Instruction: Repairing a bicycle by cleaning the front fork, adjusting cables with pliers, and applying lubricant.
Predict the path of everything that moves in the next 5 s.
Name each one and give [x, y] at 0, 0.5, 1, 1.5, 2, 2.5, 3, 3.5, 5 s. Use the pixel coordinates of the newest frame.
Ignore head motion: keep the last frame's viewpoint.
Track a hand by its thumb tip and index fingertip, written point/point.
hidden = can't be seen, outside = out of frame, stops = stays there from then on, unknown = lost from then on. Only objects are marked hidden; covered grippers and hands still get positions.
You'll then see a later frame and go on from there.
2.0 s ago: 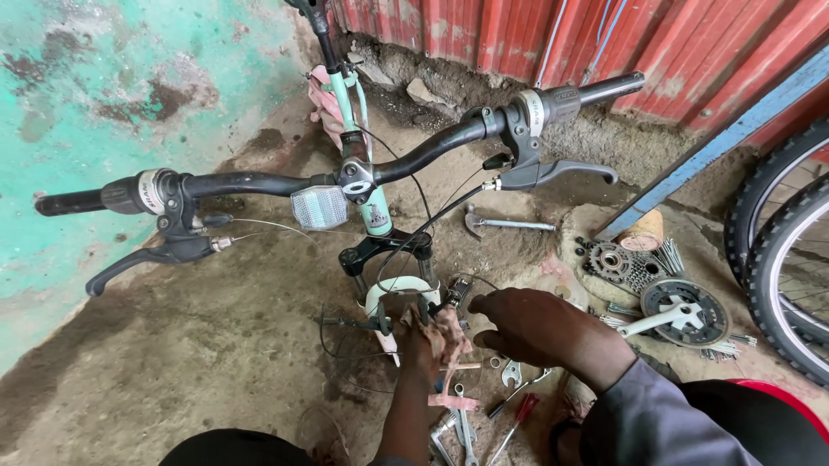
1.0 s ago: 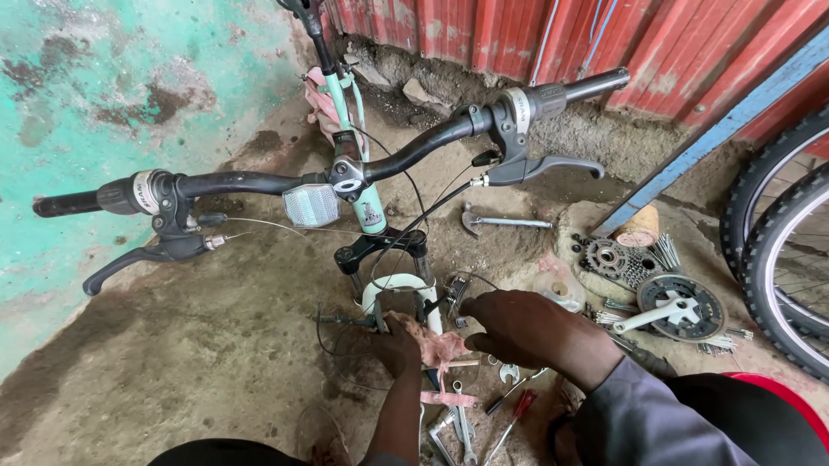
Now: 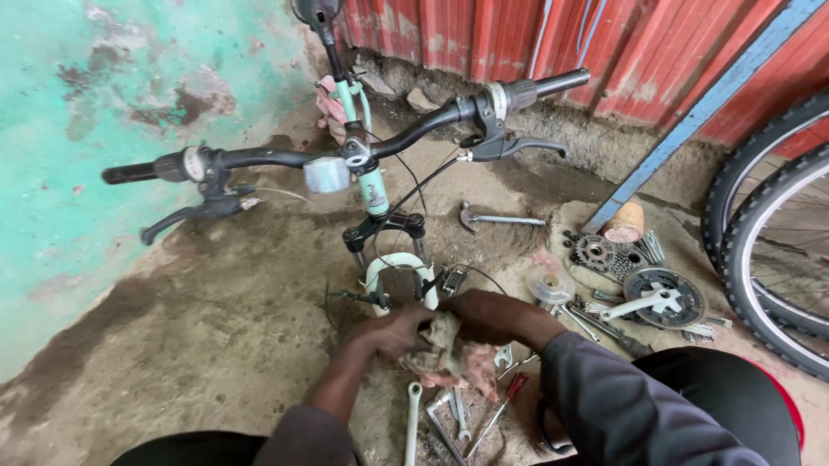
dirty pink rag: [451, 355] [401, 353] [381, 364] [391, 367] [376, 355] [376, 355] [375, 358] [376, 364] [404, 383]
left hand: [432, 358]/[433, 338] [367, 336]/[372, 338] [374, 322]/[376, 328] [309, 323]/[295, 301] [319, 318]/[310, 313] [318, 309]/[313, 303] [316, 309]/[313, 302] [331, 316]/[316, 306] [339, 341]/[324, 345]
right hand: [461, 341]/[445, 319] [417, 345]/[413, 312] [390, 340]/[385, 331] [386, 318]/[387, 307] [382, 312]/[379, 302] [379, 305]/[374, 304] [384, 305]/[380, 312] [391, 310]/[390, 311] [394, 354]/[399, 337]

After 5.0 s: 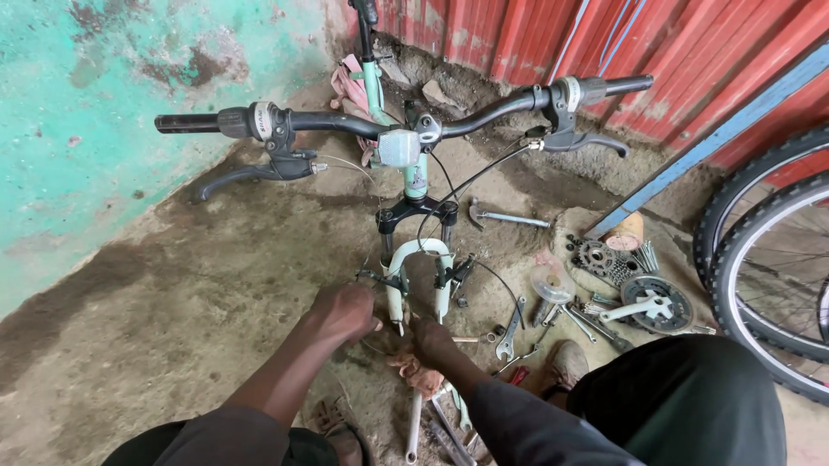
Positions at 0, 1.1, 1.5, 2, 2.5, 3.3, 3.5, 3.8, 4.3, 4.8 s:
dirty pink rag: [420, 370] [422, 365] [424, 360] [428, 371] [452, 321] [473, 267] [459, 258] [462, 296] [406, 277] hidden
left hand: [368, 322]/[352, 325] [390, 308]/[377, 302] [387, 308]/[373, 301] [381, 320]/[370, 308] [426, 399]/[416, 385] [466, 333]/[452, 347] [457, 256]/[467, 269] [463, 318]/[465, 322] [393, 295]/[394, 304] [393, 324]/[386, 314]
right hand: [411, 341]/[416, 325] [429, 315]/[436, 290] [419, 310]/[431, 282] [416, 328]/[418, 307] [469, 276]/[446, 274] [491, 271]/[484, 245] [477, 300]/[490, 297] [489, 306]/[473, 290] [458, 310]/[444, 326] [450, 348]/[443, 334]

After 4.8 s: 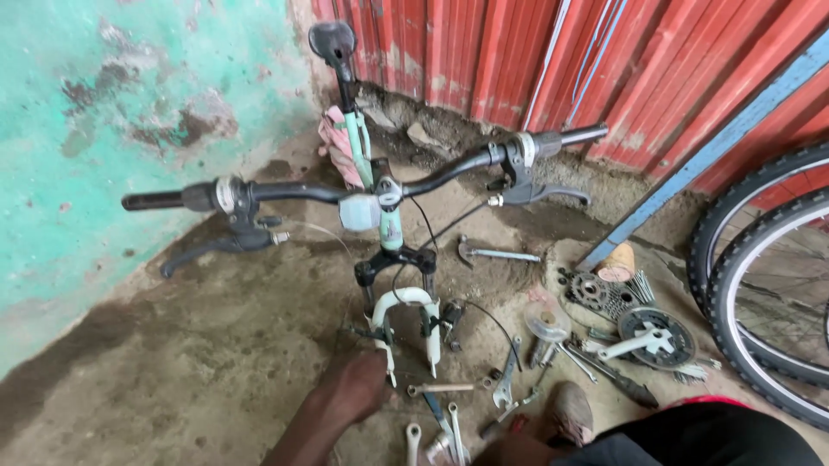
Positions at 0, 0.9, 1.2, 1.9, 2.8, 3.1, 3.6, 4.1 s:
black brake cable with inner wire: [438, 236] [438, 236] [438, 236] [438, 236] [443, 257] [444, 257] [441, 247] [439, 245]
left hand: [380, 388]/[374, 376] [397, 253]/[407, 255] [403, 248]/[408, 259] [407, 259]/[407, 258] [417, 297]/[416, 299] [420, 266]/[429, 295] [384, 300]/[373, 311] [449, 393]/[459, 337]
right hand: [441, 413]/[434, 396] [472, 249]/[464, 248] [455, 279]/[448, 288] [379, 355]/[366, 351] [489, 274]/[489, 273] [489, 267]/[489, 269] [497, 286]/[494, 285] [499, 270]/[487, 266]

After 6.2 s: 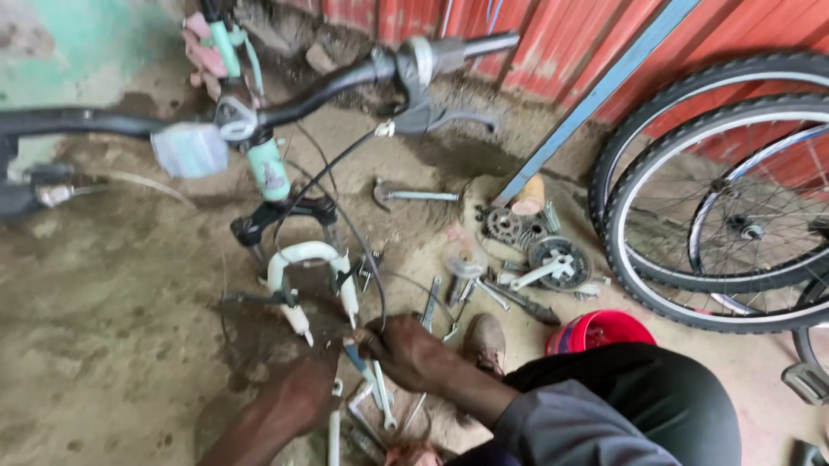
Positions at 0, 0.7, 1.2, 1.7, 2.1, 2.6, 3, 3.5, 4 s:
black brake cable with inner wire: [330, 194] [333, 242] [333, 220] [371, 220] [303, 252] [325, 222] [265, 250] [285, 244] [289, 247]
left hand: [330, 400]/[320, 373] [314, 421]/[312, 419] [328, 374]/[329, 378] [387, 350]/[386, 344] [352, 356]/[374, 375] [397, 385]/[357, 395] [320, 326]/[339, 363] [348, 315]/[357, 324] [343, 329]/[340, 345]
right hand: [353, 334]/[370, 362] [408, 329]/[414, 345] [409, 342]/[413, 346] [364, 362]/[358, 365] [395, 308]/[389, 322] [406, 329]/[395, 327] [405, 295]/[381, 299] [357, 329]/[355, 344] [359, 311]/[359, 284]

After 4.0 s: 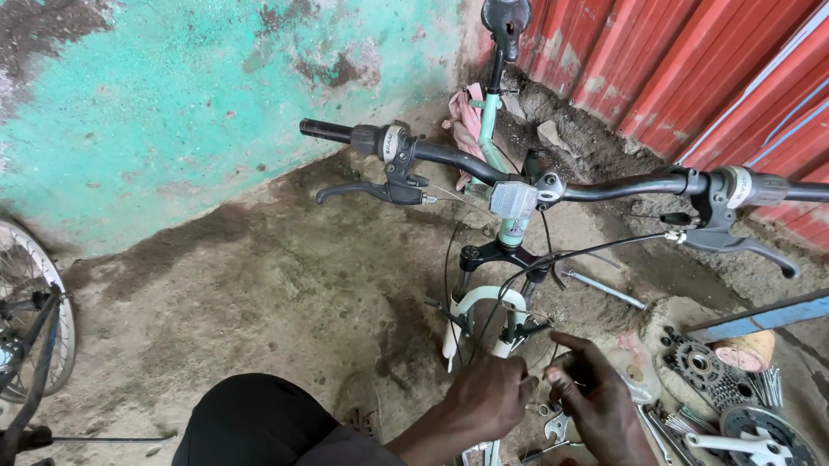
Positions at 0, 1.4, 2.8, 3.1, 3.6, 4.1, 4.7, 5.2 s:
left hand: [522, 381]/[511, 393] [501, 355]/[500, 347] [510, 365]/[506, 367] [509, 354]/[505, 352] [512, 367]/[510, 359] [508, 356]/[508, 352] [503, 350]/[499, 345] [503, 346]/[501, 339]
right hand: [550, 374]/[551, 349] [551, 342]/[544, 358] [524, 368]/[526, 361] [526, 366]/[528, 345] [521, 361]/[522, 353] [518, 362]/[516, 347] [512, 364]/[509, 341] [511, 362]/[511, 339]

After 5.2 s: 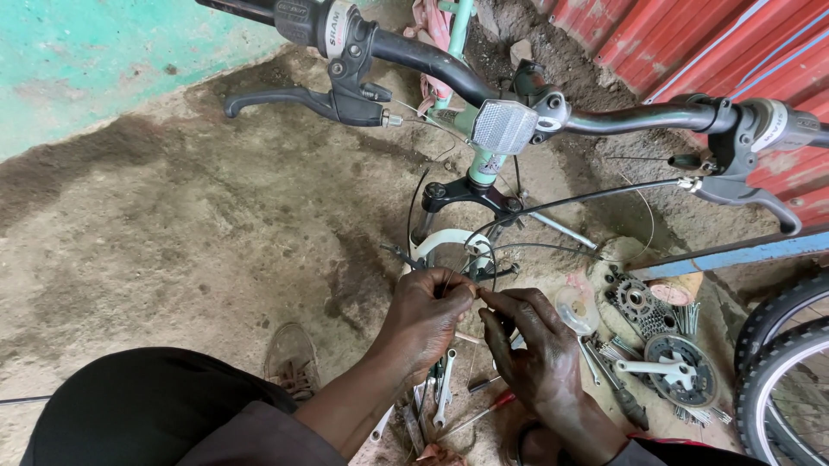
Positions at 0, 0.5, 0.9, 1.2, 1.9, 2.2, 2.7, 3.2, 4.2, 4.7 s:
black brake cable with inner wire: [477, 233] [480, 233] [484, 233] [487, 234] [487, 233] [496, 237] hidden hidden [619, 336] [592, 236]
red-handled pliers: hidden hidden hidden hidden hidden hidden hidden outside outside [574, 377]
left hand: [475, 300]/[472, 292] [480, 301]/[475, 294] [483, 304]/[476, 299] [481, 309]/[476, 303] [477, 316]/[474, 302] [485, 317]/[483, 308] [561, 342]/[563, 329] [654, 351]/[664, 365] [625, 370]/[625, 354] [553, 321]/[560, 296]
right hand: [484, 319]/[487, 294] [488, 314]/[493, 298] [490, 316]/[495, 306] [489, 319]/[495, 314] [488, 321]/[492, 305] [501, 325]/[500, 310] outside/[818, 388] outside outside [566, 420]/[544, 395]

